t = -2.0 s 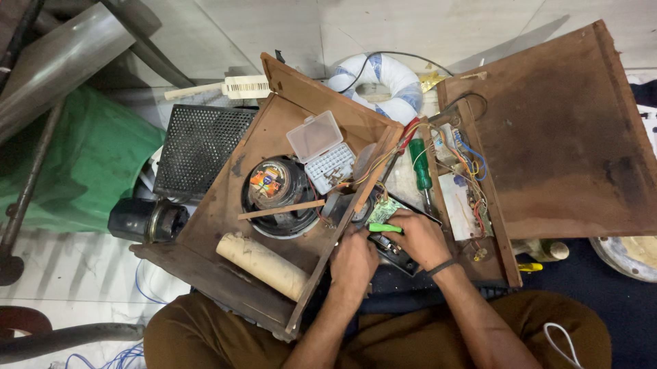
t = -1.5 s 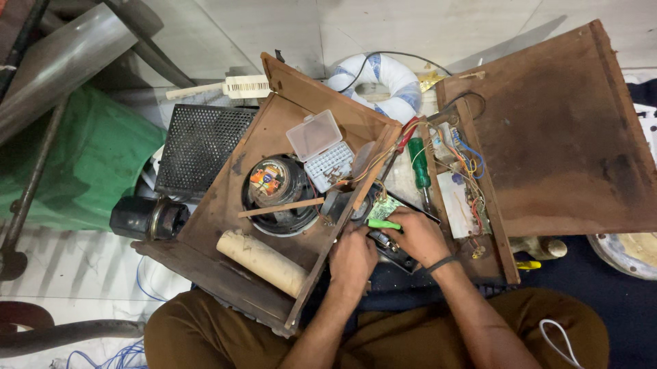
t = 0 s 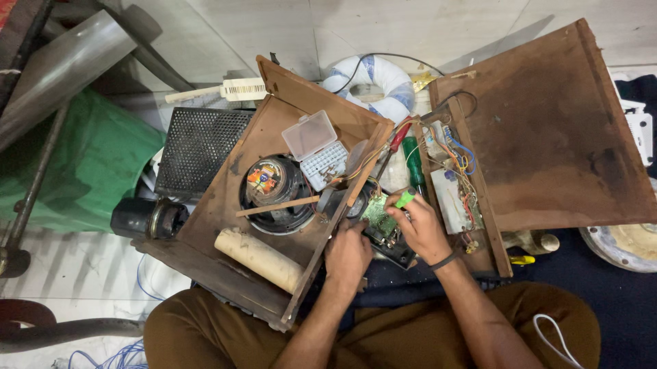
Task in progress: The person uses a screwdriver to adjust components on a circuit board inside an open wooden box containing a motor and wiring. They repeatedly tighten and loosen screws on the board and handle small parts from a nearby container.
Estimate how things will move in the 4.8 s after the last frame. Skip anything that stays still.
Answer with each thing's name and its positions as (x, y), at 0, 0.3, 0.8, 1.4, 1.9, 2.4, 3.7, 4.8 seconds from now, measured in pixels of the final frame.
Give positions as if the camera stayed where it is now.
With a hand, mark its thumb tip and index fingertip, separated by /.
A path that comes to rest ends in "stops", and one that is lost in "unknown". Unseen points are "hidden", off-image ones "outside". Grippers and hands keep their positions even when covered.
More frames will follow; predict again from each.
light green screwdriver: (398, 204) (396, 205) (396, 204) (395, 206) (396, 205) (396, 205) (428, 187) (429, 185)
left hand: (363, 239)/(366, 222) (362, 238)/(366, 223) (363, 237)/(366, 223) (362, 238)/(366, 224) (362, 237)/(366, 224) (362, 237)/(367, 224) (376, 231)/(370, 211) (381, 226)/(379, 220)
right hand: (391, 209)/(390, 203) (387, 211)/(388, 205) (387, 211)/(387, 204) (384, 213)/(386, 207) (386, 212)/(385, 206) (385, 213)/(386, 207) (419, 188)/(410, 190) (418, 188)/(411, 189)

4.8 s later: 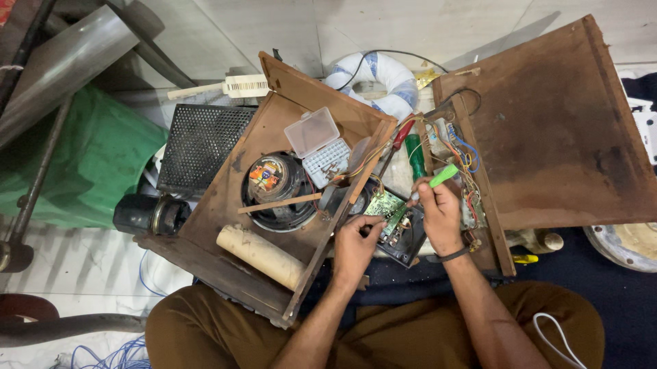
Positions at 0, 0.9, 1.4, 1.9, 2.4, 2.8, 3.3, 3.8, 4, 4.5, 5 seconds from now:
light green screwdriver: (432, 183) (432, 186) (405, 201) (404, 202) (401, 204) (395, 207) (392, 205) (388, 208) stops
right hand: (421, 187)/(414, 187) (419, 188)/(417, 185) (391, 207)/(396, 200) (390, 208)/(395, 201) (388, 210)/(393, 202) (381, 217)/(387, 208) (381, 215)/(386, 206) (387, 219)/(380, 204) (381, 217)/(398, 211) (378, 215)/(405, 212) (386, 217)/(393, 209)

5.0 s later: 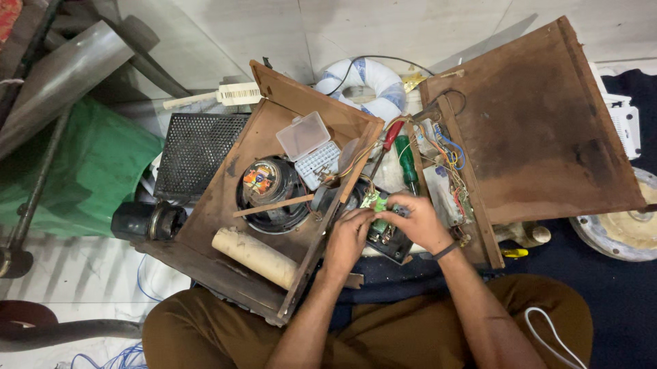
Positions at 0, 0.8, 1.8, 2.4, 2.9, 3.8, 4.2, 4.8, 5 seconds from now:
right hand: (379, 216)/(385, 208) (373, 216)/(385, 205) (379, 213)/(372, 197) (376, 212)/(368, 197) (374, 212)/(379, 201) (375, 217)/(381, 207) (377, 216)/(376, 193) (379, 214)/(383, 204) (377, 212)/(381, 203)

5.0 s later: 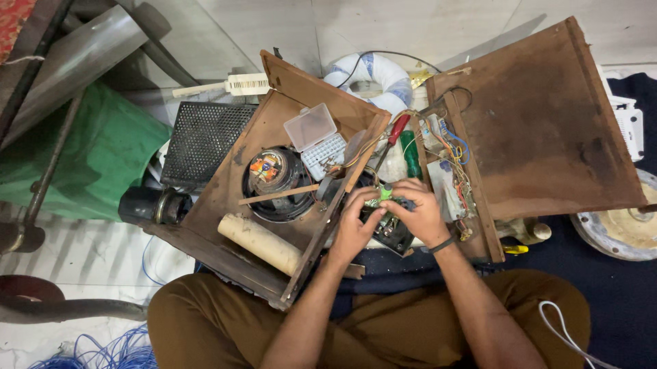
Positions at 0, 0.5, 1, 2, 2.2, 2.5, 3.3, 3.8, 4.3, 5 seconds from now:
light green screwdriver: (385, 195) (390, 198) (383, 203) (379, 201) (377, 201) (381, 198) (372, 204) (377, 199) stops
left hand: (383, 210)/(378, 196) (382, 209)/(382, 200) (380, 215)/(378, 202) (379, 212)/(371, 209) (379, 211)/(370, 208) (377, 211)/(377, 199) (381, 209)/(370, 202) (376, 211)/(376, 199) stops
right hand: (383, 205)/(387, 196) (385, 209)/(384, 200) (378, 217)/(372, 194) (381, 212)/(372, 199) (380, 209)/(372, 197) (379, 209)/(383, 196) (378, 211)/(372, 200) (379, 211)/(376, 197) (379, 207)/(370, 196) (382, 209)/(375, 200)

